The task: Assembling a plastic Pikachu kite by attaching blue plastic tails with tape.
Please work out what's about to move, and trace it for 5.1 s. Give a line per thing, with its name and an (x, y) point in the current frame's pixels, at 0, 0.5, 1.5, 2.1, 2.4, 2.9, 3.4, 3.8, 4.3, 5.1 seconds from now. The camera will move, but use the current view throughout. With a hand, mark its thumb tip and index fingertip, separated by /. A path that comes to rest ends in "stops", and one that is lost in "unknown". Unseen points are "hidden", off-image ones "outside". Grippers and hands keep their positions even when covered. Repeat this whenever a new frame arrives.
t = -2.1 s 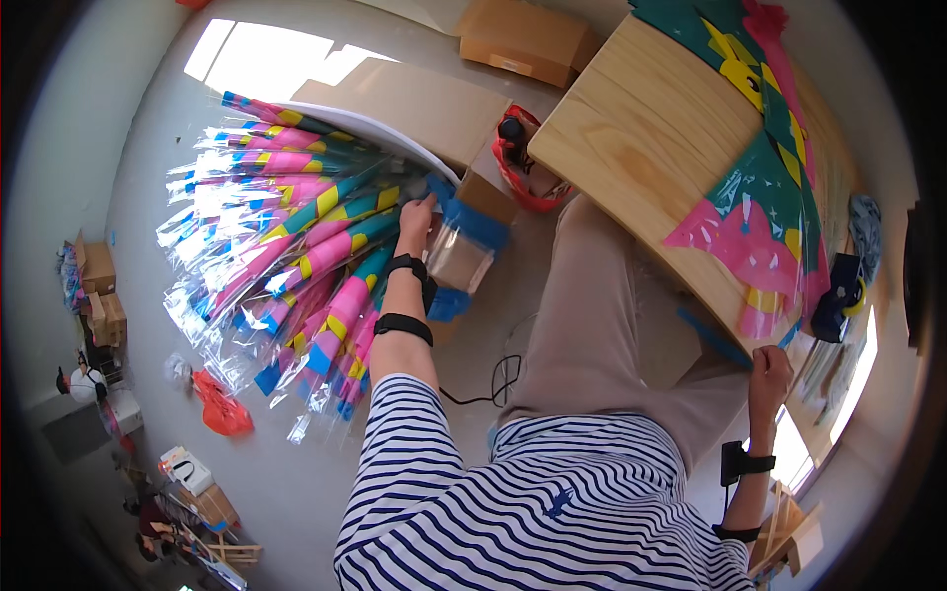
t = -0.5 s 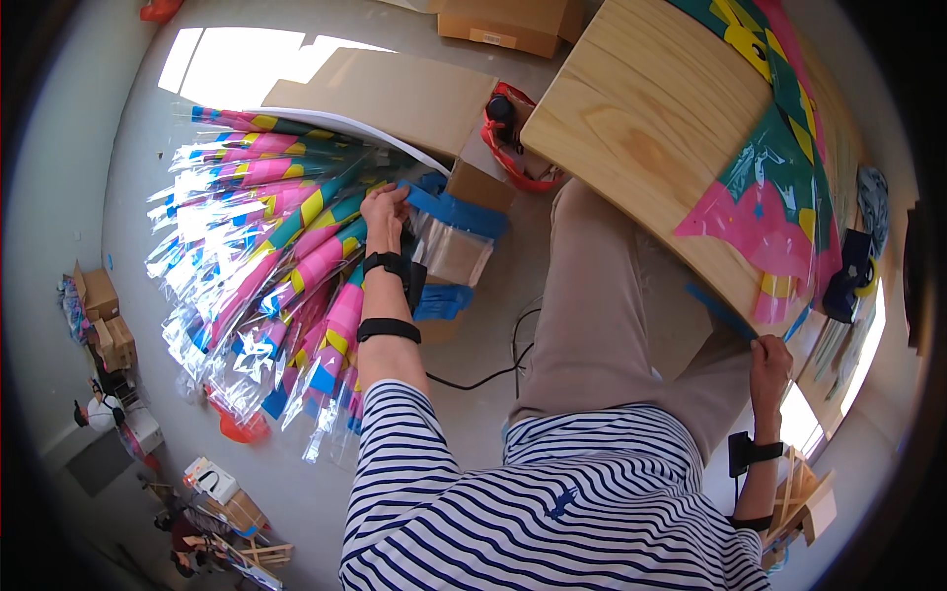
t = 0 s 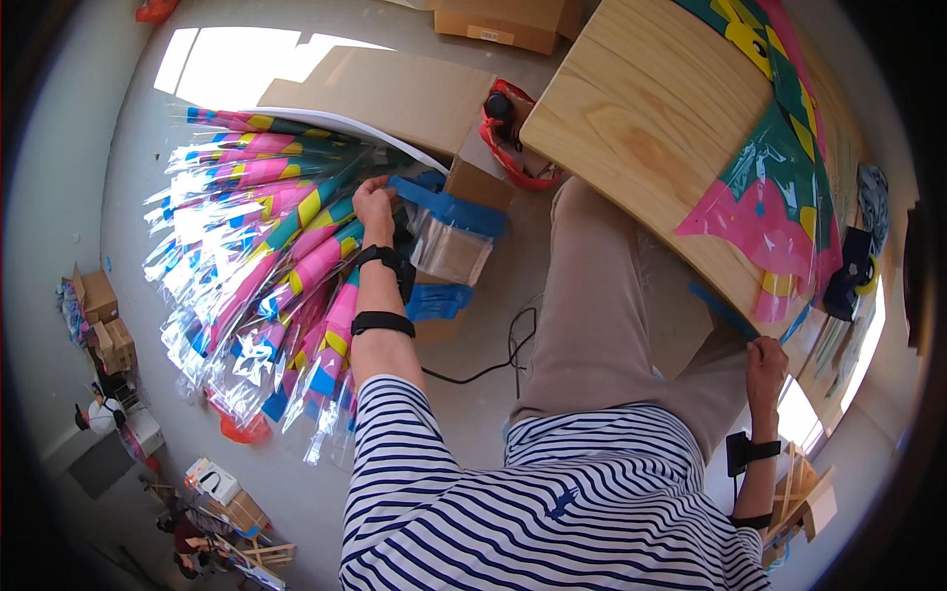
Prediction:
narrow blue plastic tail strip: hidden hidden (443, 201) (441, 205) (418, 199) (427, 229) (636, 254) (689, 294) (741, 308) (730, 332)
bundle of narrow blue plastic strips: (456, 208) (466, 213) (466, 213) (458, 212) (421, 185) (418, 183) (462, 215) (476, 215) stops
left hand: (393, 186)/(386, 176) (417, 181)/(408, 177) (408, 173)/(396, 168) (394, 169)/(380, 168) (407, 189)/(396, 172) (413, 207)/(399, 167) (400, 179)/(386, 169) (405, 170)/(396, 166) (740, 334)/(741, 322) (752, 294)/(748, 310)
right hand: (755, 346)/(758, 346) (749, 350)/(752, 353) (744, 335)/(747, 334) (504, 251)/(497, 212) (430, 227)/(432, 213) (429, 214)/(434, 227) (725, 269)/(717, 286) (769, 317)/(750, 332) (720, 341)/(733, 351) (739, 359)/(757, 342)

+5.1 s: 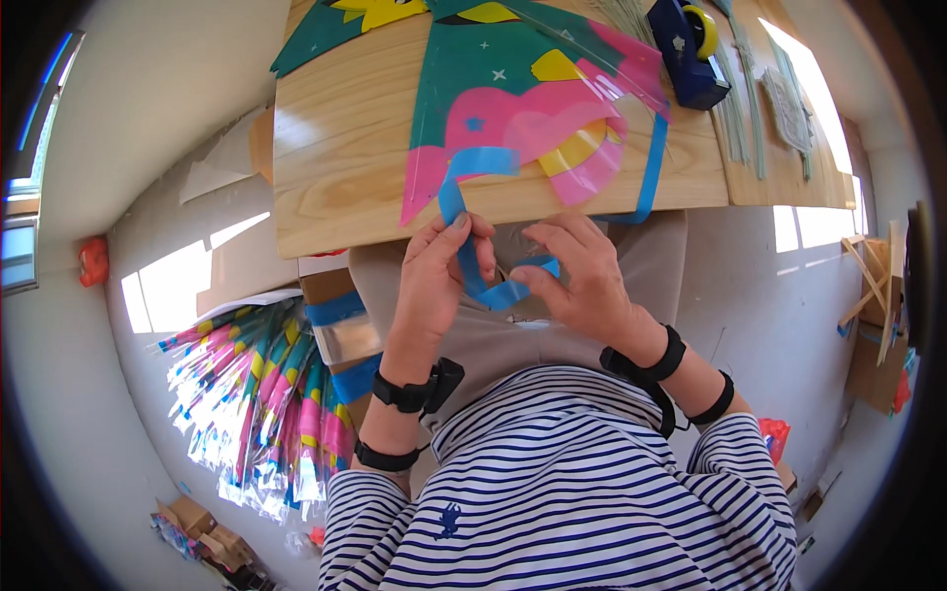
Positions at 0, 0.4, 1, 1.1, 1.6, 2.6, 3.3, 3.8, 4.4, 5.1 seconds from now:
narrow blue plastic tail strip: (471, 266) (472, 271) (436, 211) (436, 211) (434, 210) (434, 208) (436, 214) (438, 215) (457, 236) (473, 240)
left hand: (461, 217)/(485, 228) (466, 270)/(481, 284) (431, 242)/(431, 221) (434, 245)/(436, 221) (434, 239)/(433, 216) (445, 245)/(433, 211) (448, 257)/(435, 217) (448, 254)/(436, 215) (440, 259)/(427, 222) (432, 262)/(420, 223)
right hand: (525, 274)/(529, 243) (461, 240)/(461, 248) (425, 248)/(429, 255) (428, 249)/(428, 257) (430, 248)/(424, 253) (462, 232)/(448, 209) (457, 224)/(438, 192) (454, 221)/(438, 190) (471, 189)/(469, 160) (710, 66)/(708, 77)

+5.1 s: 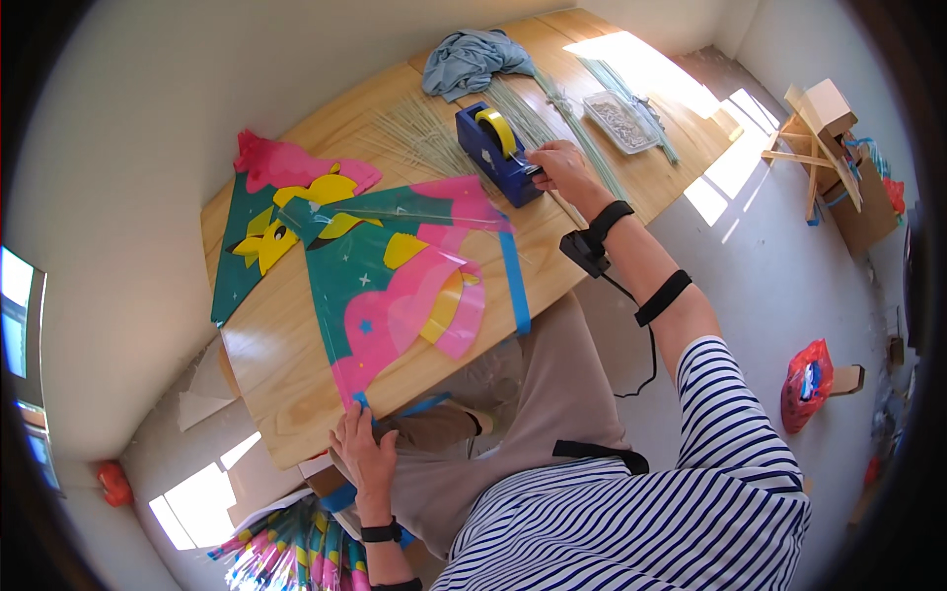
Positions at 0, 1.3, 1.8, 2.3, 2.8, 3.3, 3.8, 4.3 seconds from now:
narrow blue plastic tail strip: (414, 408) (417, 403) (412, 407) (395, 419) (374, 399) stops
left hand: (392, 437)/(368, 412) (391, 439)/(368, 413) (391, 439)/(366, 415) (400, 431)/(374, 408) (407, 425)/(378, 406) stops
right hand: (525, 151)/(532, 159) (540, 179)/(541, 179) (534, 179)/(537, 184) (467, 215)/(470, 215) (372, 377)/(366, 370) (366, 378)/(366, 377) (369, 376)/(368, 375) (352, 351)/(350, 346)

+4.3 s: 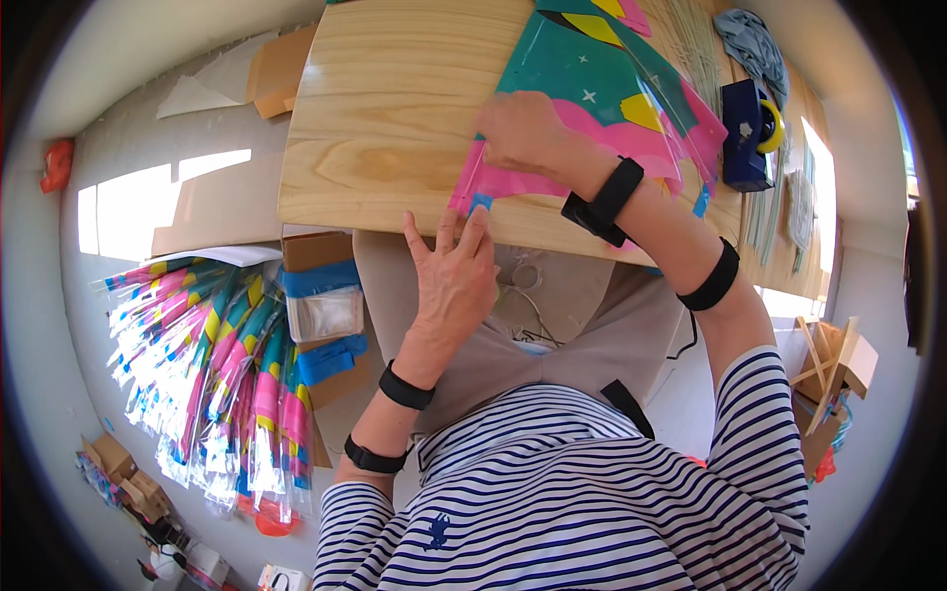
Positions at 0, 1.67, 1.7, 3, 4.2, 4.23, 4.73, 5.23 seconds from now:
plastic Pikachu kite: (607, 106) (593, 135) (588, 139) (603, 91) (544, 90) (543, 92) (546, 96) (569, 113)
narrow blue plastic tail strip: (481, 207) (421, 233) (419, 233) hidden (322, 163) stops
left hand: (491, 269)/(484, 222) (466, 174)/(459, 157) (463, 165)/(459, 152) (378, 102)/(364, 103) (498, 175)/(504, 122) (499, 177)/(504, 124) (508, 197)/(506, 142) (558, 211)/(549, 156)
right hand: (497, 144)/(495, 136) (514, 200)/(517, 185) (505, 211)/(506, 194) (715, 78)/(723, 75) (699, 196)/(698, 197) (698, 198)/(698, 200) (706, 174)/(710, 175) (646, 167)/(665, 140)

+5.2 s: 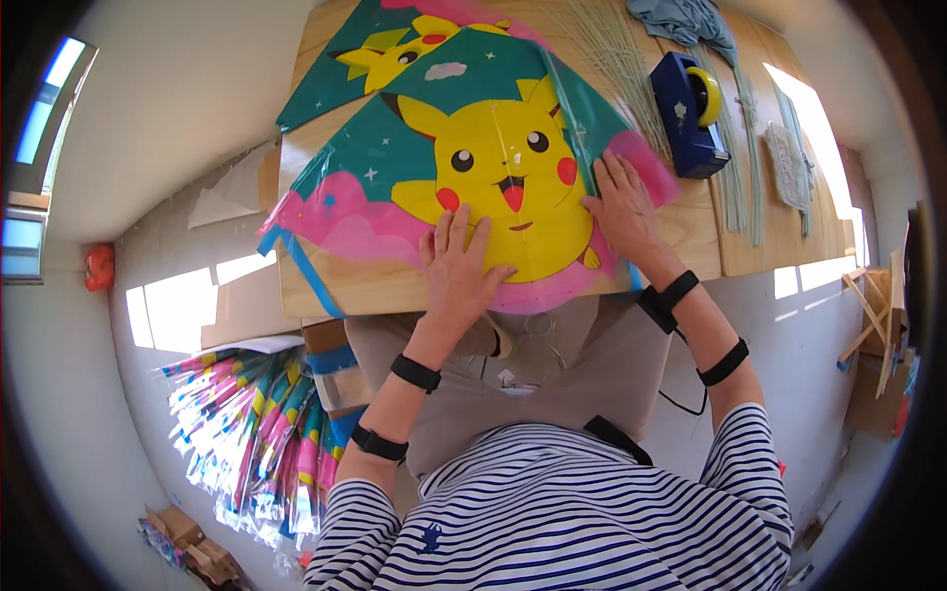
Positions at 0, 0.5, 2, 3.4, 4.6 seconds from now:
plastic Pikachu kite: (496, 170) (500, 139) (470, 148) (477, 149) (487, 150)
wide blue plastic tail strip: hidden hidden (375, 416) (328, 433) (492, 317)
wide blue plastic tail strip: hidden hidden (370, 417) (328, 436) (463, 331)
left hand: (504, 265)/(481, 218) (382, 290)/(362, 270) (385, 419)/(389, 421) (321, 447)/(319, 441) (467, 403)/(481, 358)
right hand: (588, 193)/(600, 158) (615, 182)/(621, 164) (541, 278)/(560, 281) (545, 282)/(558, 283) (457, 369)/(453, 377)

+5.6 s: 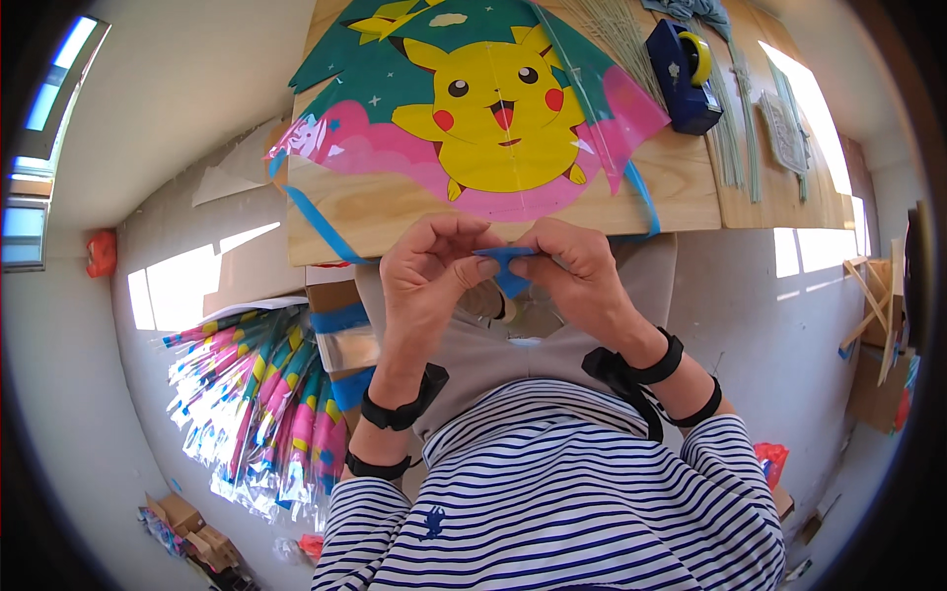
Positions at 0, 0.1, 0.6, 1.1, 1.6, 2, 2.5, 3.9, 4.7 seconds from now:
wide blue plastic tail strip: (507, 266) (509, 268) (515, 256) (516, 260) (513, 254) (540, 274) (536, 249) (476, 265) (523, 79)
wide blue plastic tail strip: (500, 263) (500, 265) (491, 256) (483, 260) (476, 262) (358, 321) (275, 417) hidden hidden
left hand: (492, 264)/(480, 221) (489, 261)/(477, 231) (498, 262)/(476, 248) (490, 256)/(469, 233) (474, 256)/(454, 231) (266, 353)/(259, 350) (171, 426)/(171, 426) (467, 316)/(467, 282) (413, 86)/(411, 91)
right hand: (520, 268)/(518, 259) (519, 271)/(520, 263) (506, 282)/(509, 266) (510, 275)/(506, 264) (511, 257)/(511, 246) (583, 221)/(581, 211) (546, 203)/(544, 189) (483, 239)/(478, 241) (614, 60)/(619, 77)

